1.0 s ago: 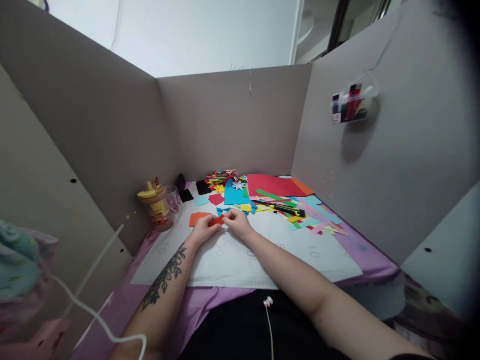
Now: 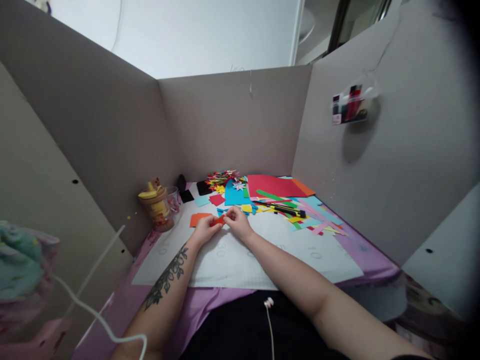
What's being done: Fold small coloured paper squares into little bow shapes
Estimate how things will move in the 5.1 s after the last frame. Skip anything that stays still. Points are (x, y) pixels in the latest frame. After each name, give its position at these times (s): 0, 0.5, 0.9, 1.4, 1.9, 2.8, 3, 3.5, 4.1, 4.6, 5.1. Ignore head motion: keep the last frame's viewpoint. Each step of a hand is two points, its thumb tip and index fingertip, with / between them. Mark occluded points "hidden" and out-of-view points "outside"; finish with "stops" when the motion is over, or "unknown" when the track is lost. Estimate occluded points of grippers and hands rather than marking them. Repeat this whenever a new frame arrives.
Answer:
left hand: (222, 225)/(220, 226) (222, 224)/(220, 225) (220, 224)/(220, 223) (220, 221)/(218, 219) (218, 223)/(217, 219) (211, 221)/(213, 216) (210, 222)/(213, 216) (212, 219)/(216, 218) (215, 222)/(215, 215) (214, 219)/(215, 216) (219, 219)/(215, 209)
right hand: (225, 218)/(228, 216) (225, 220)/(226, 215) (229, 216)/(232, 211) (222, 219)/(227, 206) (234, 210)/(239, 205) (226, 221)/(219, 216) (226, 221)/(219, 217) (224, 224)/(218, 225) (222, 226)/(217, 228) (224, 223)/(219, 225) (230, 220)/(225, 222)

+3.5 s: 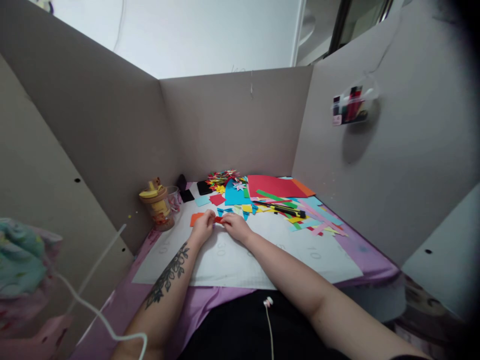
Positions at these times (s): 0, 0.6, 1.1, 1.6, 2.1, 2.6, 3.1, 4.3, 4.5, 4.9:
small orange paper square: (218, 220) (218, 223) (219, 225) (223, 222) (220, 218) (229, 215) (232, 227) stops
narrow orange paper strip: hidden hidden hidden hidden (217, 214) (204, 206) (192, 217) stops
left hand: (212, 219)/(216, 218) (215, 221)/(216, 215) (215, 218)/(215, 216) (219, 218)/(216, 209) (209, 218)/(213, 212) (199, 219)/(207, 211) (223, 233)/(232, 233) (225, 237)/(236, 237) (226, 237)/(236, 238) (229, 237)/(236, 239)
right hand: (224, 223)/(218, 225) (223, 226)/(217, 228) (224, 223)/(219, 225) (230, 219)/(225, 222) (226, 221)/(222, 222) (235, 218)/(229, 217) (240, 225)/(231, 224) (242, 231)/(242, 232) (240, 227)/(239, 229) (236, 226)/(237, 228)

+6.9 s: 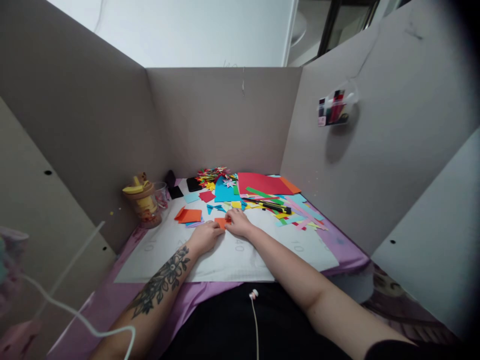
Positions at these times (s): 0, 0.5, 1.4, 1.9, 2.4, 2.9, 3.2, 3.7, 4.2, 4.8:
left hand: (219, 234)/(225, 234) (218, 234)/(225, 234) (215, 230)/(217, 231) (215, 230)/(216, 233) (217, 229)/(217, 233) (219, 229)/(220, 231) (216, 229)/(218, 232) (217, 226)/(215, 230) (218, 225)/(215, 229) (216, 226)/(216, 226)
right hand: (226, 225)/(226, 220) (231, 225)/(226, 227) (227, 229)/(219, 232) (230, 231)/(224, 234) (231, 230)/(224, 234) (232, 228)/(223, 231) (229, 230)/(221, 233) stops

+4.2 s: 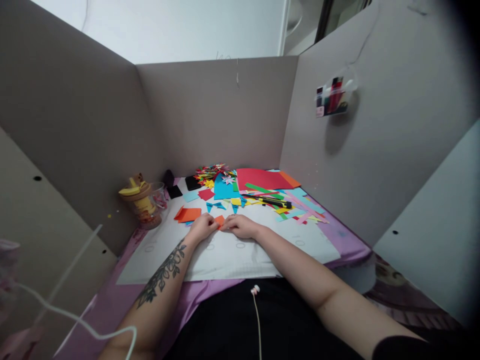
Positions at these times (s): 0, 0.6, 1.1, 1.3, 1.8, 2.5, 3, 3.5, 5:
left hand: (217, 223)/(215, 227) (215, 224)/(216, 224) (211, 224)/(216, 224) (211, 224)/(217, 224) (211, 224)/(217, 225) (212, 221)/(217, 223) (220, 221)/(222, 219) (218, 219)/(216, 217) (211, 229)/(223, 229)
right hand: (228, 229)/(220, 231) (224, 230)/(217, 231) (221, 232)/(221, 232) (222, 232)/(223, 232) (222, 234)/(214, 230) (224, 229)/(218, 232) (229, 221)/(221, 221) (227, 221)/(220, 219) (226, 226)/(224, 228)

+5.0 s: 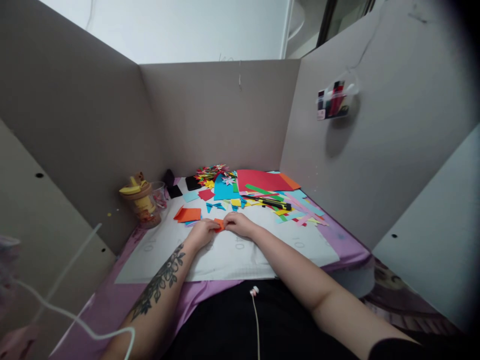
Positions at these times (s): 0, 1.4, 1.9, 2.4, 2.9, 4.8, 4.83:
left hand: (211, 229)/(222, 229) (215, 237)/(225, 239) (218, 236)/(227, 234) (217, 236)/(226, 236) (219, 236)/(224, 238) (216, 232)/(221, 236) (216, 232)/(220, 235)

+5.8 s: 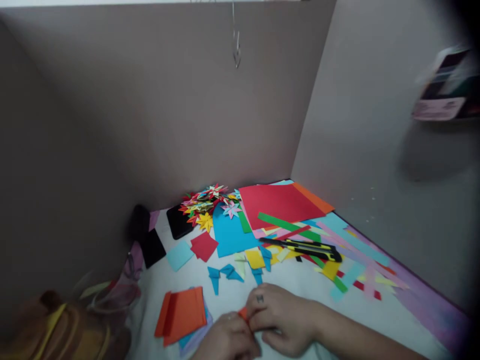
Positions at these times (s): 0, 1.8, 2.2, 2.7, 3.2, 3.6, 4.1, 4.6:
small orange paper square: (244, 314) (249, 342) (250, 349) (262, 352) outside outside (264, 358) (263, 356)
left hand: (256, 356)/outside (230, 357)/(238, 331) outside outside/(260, 358) outside outside outside (260, 359)/outside
right hand: (265, 339)/(254, 340) (271, 348)/(260, 351) (272, 352)/(260, 357) outside outside outside outside outside

